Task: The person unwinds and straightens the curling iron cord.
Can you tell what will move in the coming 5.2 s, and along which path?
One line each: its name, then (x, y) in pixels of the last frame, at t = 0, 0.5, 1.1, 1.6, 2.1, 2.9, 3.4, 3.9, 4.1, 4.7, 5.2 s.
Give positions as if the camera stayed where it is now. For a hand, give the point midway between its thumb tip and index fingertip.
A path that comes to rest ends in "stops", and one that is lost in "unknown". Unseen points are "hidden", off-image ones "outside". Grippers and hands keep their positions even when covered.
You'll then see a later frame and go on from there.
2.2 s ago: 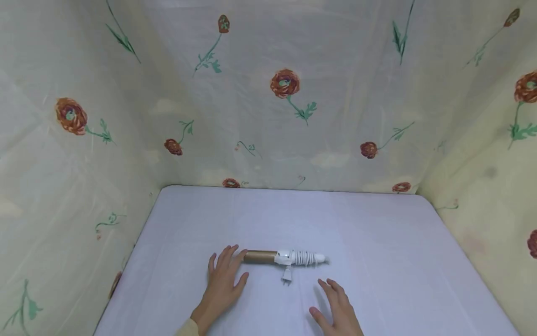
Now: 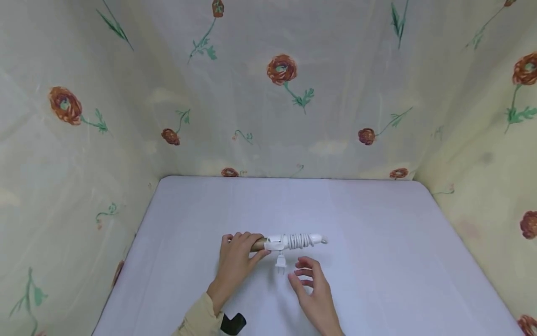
white and gold curling iron with cord: (280, 243) (281, 245) (277, 244) (275, 246) (275, 253) (276, 259) (276, 255) (275, 249) (275, 248) (276, 249) (272, 246)
left hand: (277, 240) (279, 240) (275, 239) (273, 241) (272, 245) (272, 251) (272, 247) (271, 244) (272, 244) (273, 245) (268, 243)
right hand: (301, 259) (290, 250) (297, 247) (300, 238) (304, 233) (306, 240) (301, 254) (296, 250) (291, 258) (287, 262) (286, 258)

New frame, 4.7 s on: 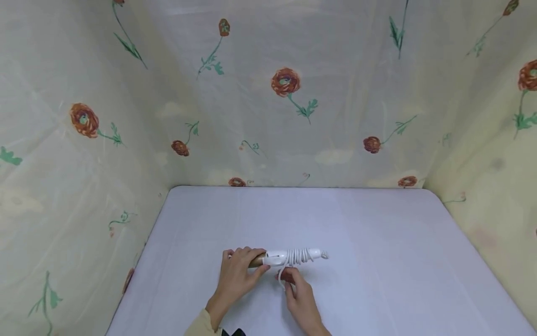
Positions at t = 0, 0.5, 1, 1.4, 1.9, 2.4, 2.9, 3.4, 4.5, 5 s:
white and gold curling iron with cord: (282, 257) (277, 254) (278, 258) (278, 260) (279, 263) (278, 266) (280, 269) (279, 277) (279, 277) (279, 271)
left hand: (278, 252) (273, 250) (275, 252) (276, 255) (277, 257) (276, 258) (276, 261) (275, 266) (274, 267) (274, 261)
right hand: (293, 270) (292, 266) (292, 270) (294, 270) (299, 266) (301, 258) (305, 249) (306, 245) (305, 254) (306, 263)

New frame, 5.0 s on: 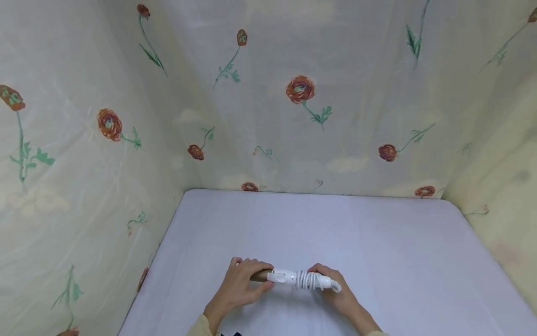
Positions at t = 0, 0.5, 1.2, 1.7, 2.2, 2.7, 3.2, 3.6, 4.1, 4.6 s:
white and gold curling iron with cord: (289, 277) (288, 271) (286, 262) (285, 261) (285, 262) (286, 264) (286, 266) (288, 268) (289, 272) (290, 278)
left hand: (285, 267) (284, 264) (281, 257) (281, 256) (282, 257) (284, 258) (284, 260) (286, 262) (285, 263) (287, 269)
right hand: (317, 271) (315, 275) (302, 276) (300, 274) (301, 272) (302, 270) (305, 269) (310, 267) (311, 260) (315, 255)

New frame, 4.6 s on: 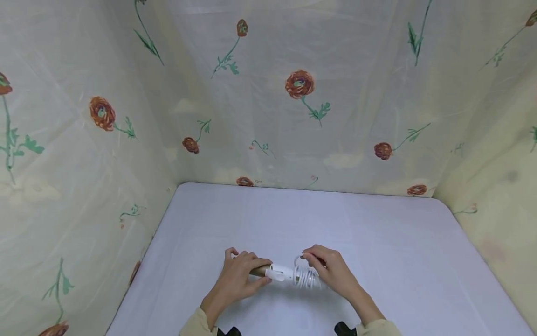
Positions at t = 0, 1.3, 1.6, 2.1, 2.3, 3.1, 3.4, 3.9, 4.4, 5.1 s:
white and gold curling iron with cord: (285, 273) (288, 271) (290, 268) (286, 267) (284, 263) stops
left hand: (282, 264) (283, 262) (285, 259) (280, 258) stops
right hand: (310, 251) (305, 263) unknown

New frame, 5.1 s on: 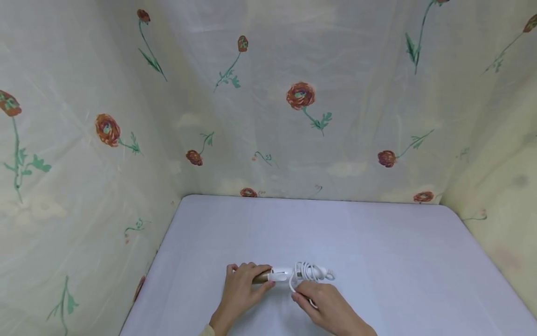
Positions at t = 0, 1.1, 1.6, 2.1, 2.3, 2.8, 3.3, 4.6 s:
white and gold curling iron with cord: (287, 274) (287, 276) (287, 278) (286, 282) (285, 282) (288, 290) (289, 291) (288, 279)
left hand: (283, 267) (284, 269) (284, 271) (282, 273) (283, 274) (284, 279) (284, 280) (283, 271)
right hand: (303, 290) (304, 275) (308, 263) (310, 256) (310, 254) (314, 253) (315, 257) (318, 274)

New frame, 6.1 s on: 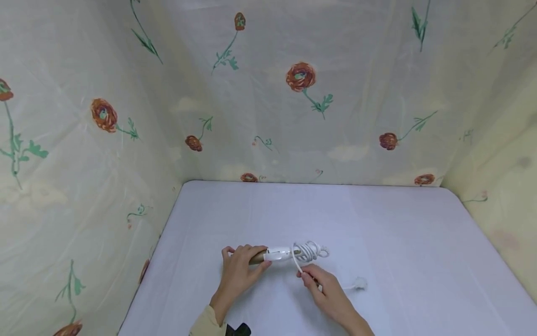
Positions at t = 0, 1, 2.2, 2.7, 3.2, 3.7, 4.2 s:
white and gold curling iron with cord: (284, 253) (285, 263) (284, 272) (284, 269) (286, 263) (284, 254) (282, 254)
left hand: (279, 249) (281, 256) (280, 263) (281, 260) (282, 257) (279, 250) (278, 250)
right hand: (307, 268) (317, 244) (314, 246) (314, 259) (319, 270) (320, 275) (325, 273)

